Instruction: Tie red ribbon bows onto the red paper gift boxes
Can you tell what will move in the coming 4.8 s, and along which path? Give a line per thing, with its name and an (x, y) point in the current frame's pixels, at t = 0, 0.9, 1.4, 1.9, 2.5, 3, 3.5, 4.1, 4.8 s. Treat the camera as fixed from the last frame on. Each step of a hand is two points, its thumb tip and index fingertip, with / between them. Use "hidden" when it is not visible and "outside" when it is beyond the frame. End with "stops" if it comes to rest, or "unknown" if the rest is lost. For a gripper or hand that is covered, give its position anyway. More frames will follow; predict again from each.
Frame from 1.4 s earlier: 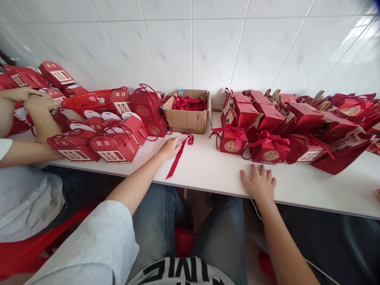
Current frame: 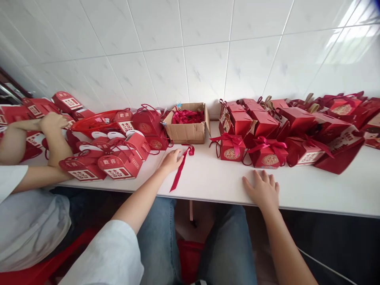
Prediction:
small red gift box with cord handles: (147, 122) (135, 115) (169, 153) (175, 159) (174, 159) (179, 155) (181, 158) stops
red satin ribbon: (181, 166) (181, 166) (183, 181) (199, 167) (218, 150) (204, 175) (206, 169) (210, 173) (210, 172)
left hand: (184, 156)/(183, 151) (146, 120)/(118, 112) (172, 159)/(156, 143) (173, 156)/(166, 147) (152, 145)/(154, 146) (182, 154)/(167, 144) (177, 155)/(179, 150) (180, 155)/(184, 148) (180, 151)/(182, 152)
right hand: (246, 178)/(255, 172) (181, 207)/(169, 185) (187, 188)/(181, 190) unknown

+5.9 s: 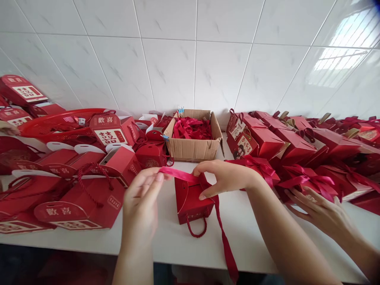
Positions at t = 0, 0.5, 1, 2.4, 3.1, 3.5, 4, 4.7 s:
red satin ribbon: (217, 207) hidden hidden (224, 166) (216, 203) (218, 205) (218, 207) (218, 210)
right hand: (200, 201)/(195, 184) (202, 202)/(197, 185) (198, 210)/(187, 176) (266, 118)/(268, 120) (186, 176)/(192, 184) (184, 178)/(189, 185) (182, 183)/(189, 188) (179, 183)/(183, 190)

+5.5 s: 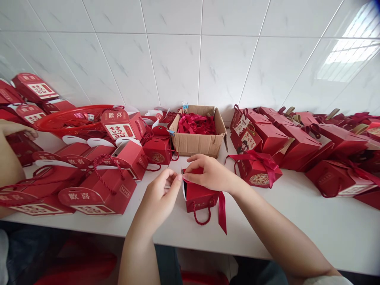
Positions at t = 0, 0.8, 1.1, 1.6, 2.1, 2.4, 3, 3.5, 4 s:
small red gift box with cord handles: (201, 193) (201, 194) (201, 193) (206, 187) stops
red satin ribbon: (221, 199) (221, 200) (221, 199) (208, 174) (179, 175) stops
left hand: (182, 176)/(180, 184) (183, 178)/(181, 189) (182, 175)/(180, 186) (145, 168)/(152, 172) (73, 182)/(95, 191) (59, 184)/(77, 185) (98, 187)/(78, 175) (100, 185)/(78, 173) (98, 187)/(79, 177)
right hand: (185, 176)/(184, 181) (186, 177)/(186, 184) (187, 178)/(189, 181) (223, 185)/(218, 169) (225, 177)/(227, 176) (227, 175)/(237, 174) (232, 165)/(235, 170) (228, 163)/(244, 166) (226, 167)/(241, 169)

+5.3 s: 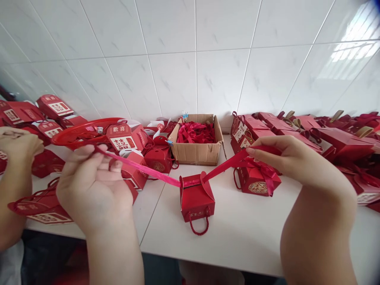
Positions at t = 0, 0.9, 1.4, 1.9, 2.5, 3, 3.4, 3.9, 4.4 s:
red satin ribbon: (193, 182) (203, 173) (201, 174) (197, 172) stops
left hand: (111, 159)/(96, 150) (187, 116)/(195, 111) (193, 117)/(176, 98) (193, 114)/(174, 100) (195, 114)/(173, 99) (193, 116)/(175, 99) (192, 114)/(168, 101) (189, 115)/(170, 101) (196, 116)/(186, 119)
right hand: (247, 152)/(255, 163) (237, 129)/(234, 123) (233, 124)/(249, 93) (236, 121)/(240, 120) (242, 111)/(243, 118) (243, 113)/(244, 118) (248, 111)/(247, 116) (248, 110)/(247, 115) (236, 115)/(236, 115)

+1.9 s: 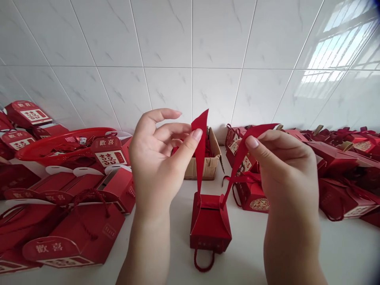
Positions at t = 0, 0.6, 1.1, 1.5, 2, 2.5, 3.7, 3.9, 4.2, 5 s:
red satin ribbon: (210, 203) (211, 203) (213, 203) (213, 203) (212, 200) (211, 200) (209, 179) (225, 153) (223, 164) (217, 173)
left hand: (203, 134)/(182, 118) (206, 134)/(181, 117) (203, 136)/(185, 118) (202, 133)/(178, 121) (198, 134)/(180, 120) (206, 136)/(195, 139) (223, 151)/(220, 154) (230, 158)/(224, 151) (218, 156)/(215, 169) (211, 150)/(216, 175)
right hand: (249, 141)/(254, 141) (256, 132)/(258, 138) (256, 133)/(258, 139) (262, 131)/(262, 137) (260, 130)/(261, 135) (248, 134)/(247, 134) (232, 145)/(227, 149) (235, 144)/(230, 148) (234, 157)/(233, 168) (231, 165)/(225, 170)

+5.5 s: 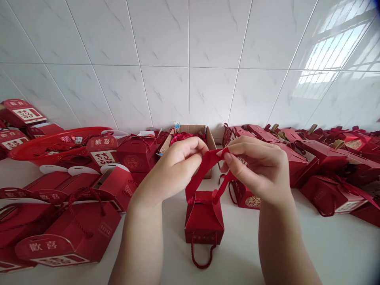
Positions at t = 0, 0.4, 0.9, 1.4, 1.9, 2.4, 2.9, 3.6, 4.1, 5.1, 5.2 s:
red satin ribbon: (209, 161) (210, 159) (208, 155) (215, 159) (211, 161) (217, 157) (215, 152) (215, 156) (212, 162) (207, 180) (207, 179)
left hand: (203, 156)/(208, 161) (212, 155)/(214, 163) (207, 145)/(216, 157) (209, 149)/(206, 168) (211, 150)/(206, 166) (212, 163)/(226, 165) (208, 154)/(210, 151) (189, 150)/(198, 134) (184, 145)/(184, 135) (189, 157)/(199, 145) (189, 157)/(200, 144)
right hand: (226, 158)/(223, 166) (227, 156)/(222, 162) (229, 151)/(224, 156) (229, 161)/(227, 169) (226, 164)/(222, 168) (229, 158)/(225, 161) (227, 153)/(224, 159) (235, 153)/(234, 160) (236, 153)/(237, 166) (245, 166)/(256, 179) (248, 167)/(259, 179)

